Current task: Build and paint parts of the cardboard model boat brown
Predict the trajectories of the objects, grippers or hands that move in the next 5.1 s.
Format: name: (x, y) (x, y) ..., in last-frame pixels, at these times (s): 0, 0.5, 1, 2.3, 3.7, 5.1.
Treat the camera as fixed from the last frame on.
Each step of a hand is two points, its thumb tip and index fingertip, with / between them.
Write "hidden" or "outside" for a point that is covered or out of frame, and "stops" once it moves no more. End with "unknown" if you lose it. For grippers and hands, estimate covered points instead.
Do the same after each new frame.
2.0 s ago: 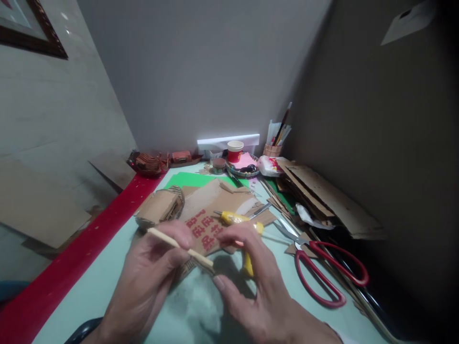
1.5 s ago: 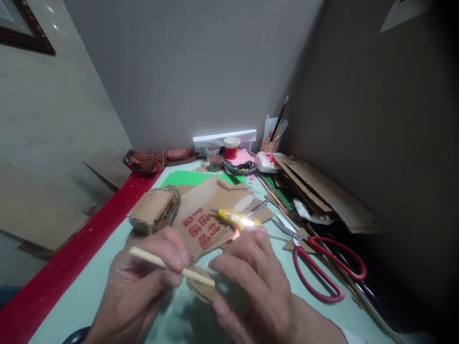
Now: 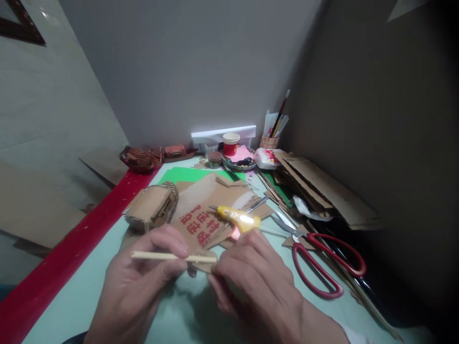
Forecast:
wooden stick oar with cardboard blade: (178, 258) (178, 258) (175, 265) (184, 251) (191, 236) (186, 247)
left hand: (184, 253)/(178, 261) (183, 251)/(180, 260) (182, 260)/(182, 267) (186, 243)/(187, 245) (184, 230)/(185, 232) (202, 248)/(190, 246)
right hand: (214, 273)/(211, 275) (220, 278)/(212, 279) (216, 255)/(224, 273) (209, 257)/(216, 271) (206, 241)/(219, 255) (206, 246)/(218, 259)

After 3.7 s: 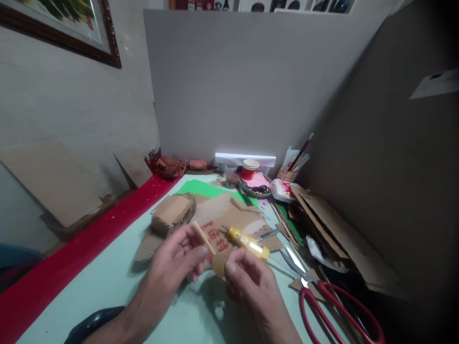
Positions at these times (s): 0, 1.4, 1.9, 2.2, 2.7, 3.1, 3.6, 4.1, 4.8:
wooden stick oar with cardboard blade: (211, 248) (207, 257) (206, 252) (204, 252) (205, 256) (202, 249) (203, 249) (205, 256) (196, 250)
left hand: (207, 241)/(205, 243) (220, 262)/(210, 257) (217, 253)/(211, 253) (217, 253)/(211, 253) (221, 258)/(214, 263) (211, 240)/(205, 254) (213, 243)/(209, 254) (211, 243)/(212, 249) (203, 238)/(200, 238)
right hand: (226, 256)/(231, 273) (227, 260)/(230, 277) (226, 259)/(232, 265) (222, 269)/(229, 285) (221, 273)/(233, 298) (217, 266)/(227, 295) (219, 274)/(227, 298) (245, 253)/(249, 257) (264, 236)/(263, 241)

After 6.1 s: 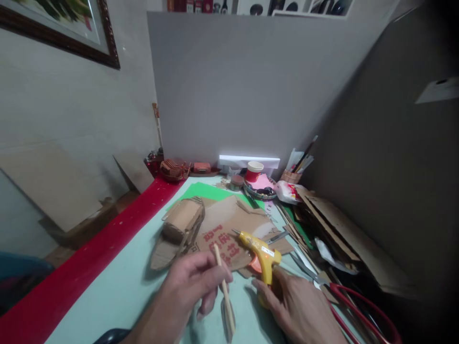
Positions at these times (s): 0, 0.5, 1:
wooden stick oar with cardboard blade: (225, 290) (207, 282) (212, 274)
yellow hot glue gun: (263, 254) (270, 256) (280, 258)
left hand: (228, 262)/(228, 282) (213, 253)/(212, 272) (212, 249)/(211, 254)

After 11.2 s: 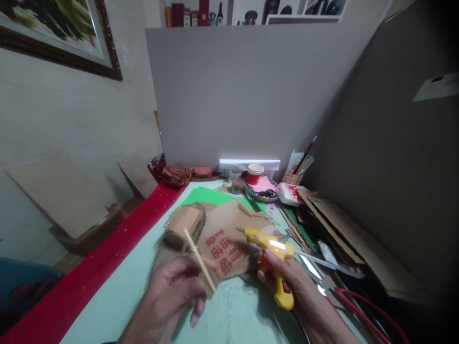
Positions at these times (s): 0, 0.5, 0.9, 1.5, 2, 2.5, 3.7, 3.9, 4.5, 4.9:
wooden stick oar with cardboard blade: (202, 264) (152, 286) (152, 290) (182, 272) (187, 261) (187, 255) stops
yellow hot glue gun: (273, 249) (267, 255) (262, 260) stops
left hand: (212, 273)/(213, 267) (166, 292)/(166, 286) (161, 299)/(164, 295) (191, 288)/(191, 284) (150, 258)/(149, 255) (169, 243)/(172, 241) (172, 247)/(172, 244) (166, 245)/(164, 247) (175, 242)/(165, 223) (184, 250)/(181, 229)

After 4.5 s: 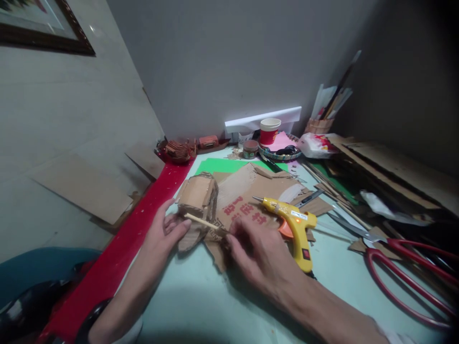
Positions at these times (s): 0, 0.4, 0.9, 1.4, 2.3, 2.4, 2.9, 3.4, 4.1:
wooden stick oar with cardboard blade: (207, 225) (207, 226) (207, 228) (204, 228) (204, 224) (205, 217) (233, 148) (293, 98) (287, 101)
unpainted cardboard model boat: (196, 203) (196, 203) (198, 205) (197, 205) (198, 198) (199, 192) (215, 135) (248, 108) (251, 109)
left hand: (190, 215)/(177, 198) (201, 221)/(195, 202) (197, 221)/(190, 202) (196, 224)/(191, 203) (188, 214)/(188, 197) (188, 208)/(189, 191) (204, 148)/(200, 132) (242, 113)/(236, 100) (247, 113)/(237, 102)
right hand: (233, 237)/(235, 245) (234, 238)/(236, 245) (233, 237)/(236, 248) (229, 240)/(232, 251) (226, 238)/(230, 250) (229, 233)/(233, 244) (273, 177)/(283, 196) (336, 131)/(346, 155) (329, 125)/(339, 150)

